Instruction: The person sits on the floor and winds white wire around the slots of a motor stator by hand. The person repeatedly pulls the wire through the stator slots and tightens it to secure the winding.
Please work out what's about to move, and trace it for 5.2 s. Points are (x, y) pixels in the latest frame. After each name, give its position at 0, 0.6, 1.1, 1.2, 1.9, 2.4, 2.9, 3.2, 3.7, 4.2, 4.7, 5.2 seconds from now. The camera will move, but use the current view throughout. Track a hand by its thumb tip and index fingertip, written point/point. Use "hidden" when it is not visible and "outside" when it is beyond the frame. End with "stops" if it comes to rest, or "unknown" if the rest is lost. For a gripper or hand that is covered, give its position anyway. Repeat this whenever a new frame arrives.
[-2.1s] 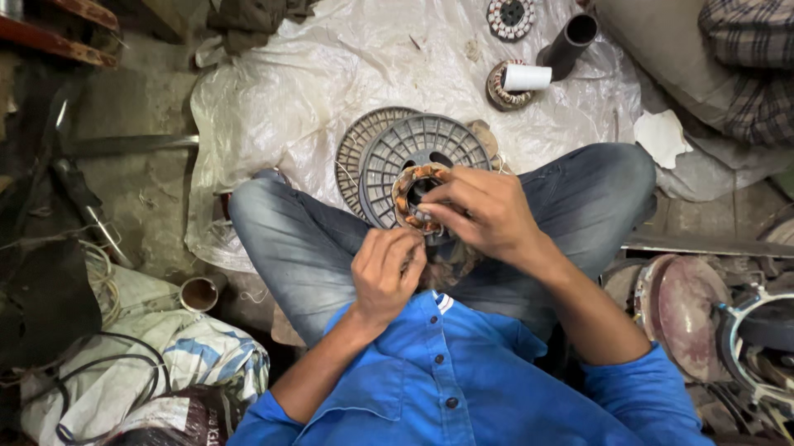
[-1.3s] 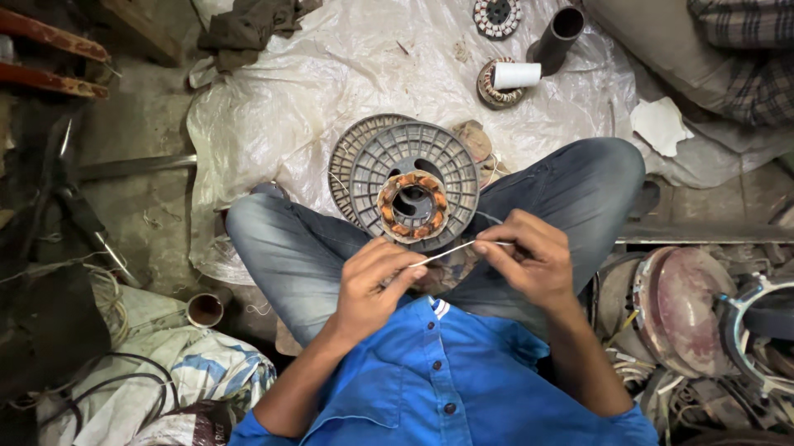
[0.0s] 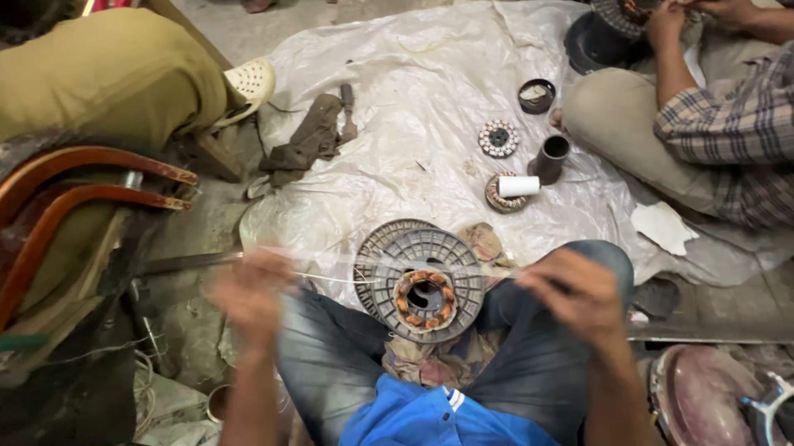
white binding wire: (372, 280) (452, 318) (477, 325) (489, 348) (410, 328) (430, 326) (443, 324) (446, 319) (353, 323) (369, 313) (438, 312) (397, 307)
left hand: (262, 247)/(281, 248) (449, 332)/(453, 306) (359, 369)/(360, 362) (394, 399)/(401, 370) (434, 338)/(434, 328) (422, 330)/(423, 327) (427, 321)/(422, 320) (432, 317)/(430, 319) (275, 355)/(268, 352) (290, 389)/(274, 387) (310, 392)/(290, 384) (295, 368)/(289, 370)
right hand: (522, 276)/(528, 270) (478, 319)/(472, 312) (749, 224)/(715, 205) (647, 238)/(638, 225) (445, 324)/(434, 297) (443, 334)/(440, 319) (460, 325)/(465, 316) (475, 312)/(476, 309) (498, 291)/(499, 284) (488, 298)/(487, 292) (474, 289)/(475, 286) (458, 295)/(456, 290)

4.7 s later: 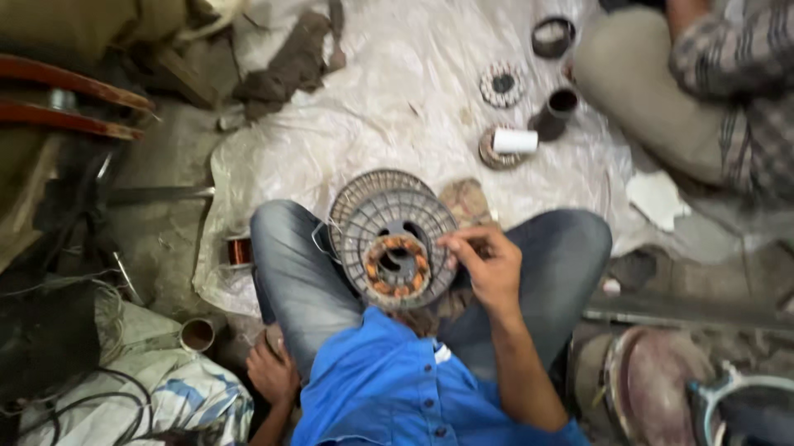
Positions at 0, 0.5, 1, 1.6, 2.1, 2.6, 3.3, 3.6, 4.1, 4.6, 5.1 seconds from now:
white binding wire: (416, 266) (371, 261) (361, 263) (413, 281) (396, 321) (388, 299) (393, 295) (393, 288) (393, 292) (387, 284) (542, 268)
copper-wound motor stator: (396, 266) (396, 266) (396, 266) (407, 253) stops
left hand: (283, 335)/(263, 327) (267, 312)/(261, 313) (292, 262)/(284, 253) (407, 302)/(414, 295) (409, 330)/(422, 311) (376, 317)/(403, 339) (380, 318)/(405, 323) (369, 324)/(375, 327) (368, 315)/(371, 327) (352, 326)/(389, 313) (358, 292)/(376, 299)
right hand: (455, 246)/(456, 243) (436, 253)/(435, 248) (432, 254)/(432, 248) (419, 272)/(418, 252) (386, 429)/(362, 412) outside/(412, 415) (411, 300)/(416, 296) (462, 298)/(462, 289) (507, 283)/(517, 267) (417, 304)/(432, 287) (741, 272)/(733, 279)

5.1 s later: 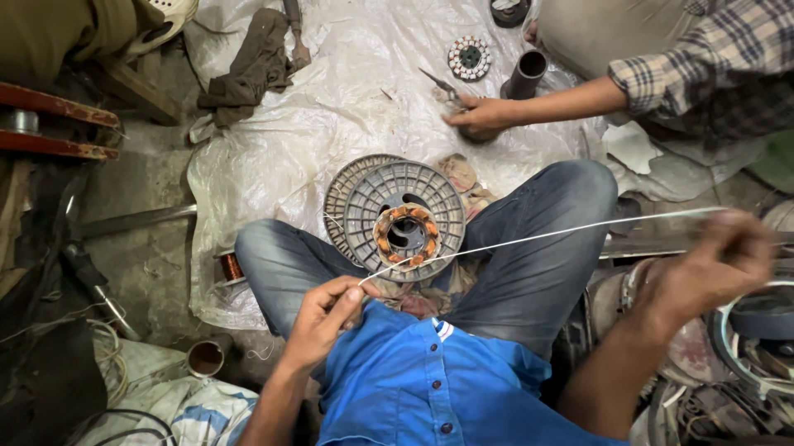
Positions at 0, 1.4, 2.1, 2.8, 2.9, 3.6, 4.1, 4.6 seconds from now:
white binding wire: (533, 237) (489, 249) (521, 247) (512, 251) (518, 254) (528, 249) (526, 239) (519, 241)
left hand: (357, 291)/(376, 295) (379, 288)/(388, 288) (380, 290)/(387, 281) (394, 286)/(382, 283) (396, 285)/(384, 284) (393, 299)/(386, 293) (399, 295)/(398, 285) (399, 289)/(392, 284)
right hand: (719, 206)/(712, 214) (560, 241)/(554, 245) (442, 302)/(449, 292) (416, 287)/(428, 279) (417, 301)/(425, 293) (429, 335)/(443, 330) (412, 299)/(415, 288) (423, 304)/(425, 296)

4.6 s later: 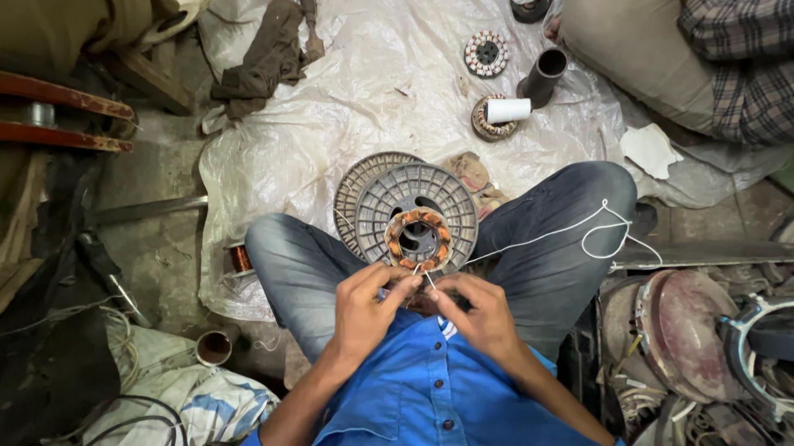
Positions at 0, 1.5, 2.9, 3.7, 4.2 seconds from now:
white binding wire: (540, 239) (548, 235) (557, 236) (553, 235) (549, 235)
left hand: (413, 282)/(406, 276) (418, 275)/(421, 272) (422, 276)/(413, 264) stops
right hand: (436, 298)/(438, 290) (433, 303)/(431, 292) (447, 283)/(433, 268) (432, 271)/(434, 261) (430, 268)/(430, 257)

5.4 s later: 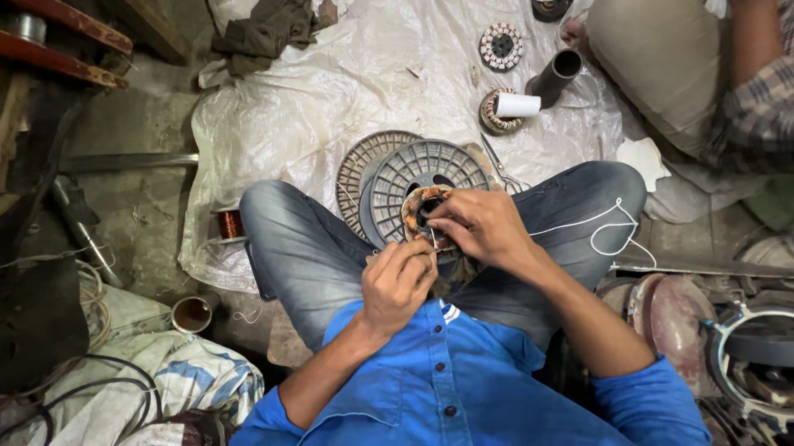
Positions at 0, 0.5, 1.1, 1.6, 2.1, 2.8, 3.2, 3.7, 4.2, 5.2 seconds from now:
left hand: (435, 261)/(427, 265) (435, 271)/(429, 265) (435, 258)/(431, 250) (430, 252)/(432, 234) (425, 255)/(426, 238) (432, 256)/(422, 232) (428, 250)/(422, 243) (428, 255)/(425, 245) (430, 253)/(425, 244) (430, 250)/(430, 240)
right hand: (436, 227)/(437, 219) (443, 261)/(446, 250) (443, 217)/(446, 208) (453, 226)/(454, 216) (450, 234)/(458, 222) (439, 240)/(437, 226) (441, 238)/(442, 227) (448, 237)/(441, 224) (458, 245)/(452, 231) (432, 220)/(440, 215)

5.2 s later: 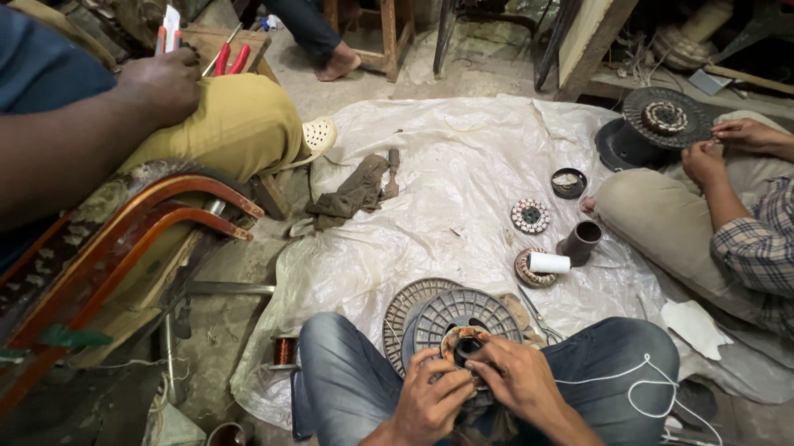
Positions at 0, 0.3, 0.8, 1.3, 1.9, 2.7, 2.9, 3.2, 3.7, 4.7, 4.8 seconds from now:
white binding wire: (605, 378) (602, 378) (602, 379) (602, 378) (609, 384) (608, 386) (596, 376) (607, 378) (568, 345) (588, 345) (572, 351)
left hand: (470, 396)/(470, 384) (467, 397)/(470, 387) (463, 400)/(468, 389) (471, 384)/(468, 377) (326, 221)/(328, 218) (179, 105)/(178, 108) (402, 295)/(400, 286) (462, 393)/(456, 375) (465, 391)/(465, 372) (466, 397)/(461, 374) (472, 377)/(467, 354)
right hand: (472, 365)/(479, 361) (474, 368)/(477, 365) (476, 366)/(478, 363) (466, 363)/(471, 358) (466, 368)/(472, 361) (469, 370)/(474, 364) (465, 366)/(467, 357) (485, 374)/(487, 365) (643, 325)/(657, 331) (749, 301)/(758, 278) (658, 317)/(668, 286)

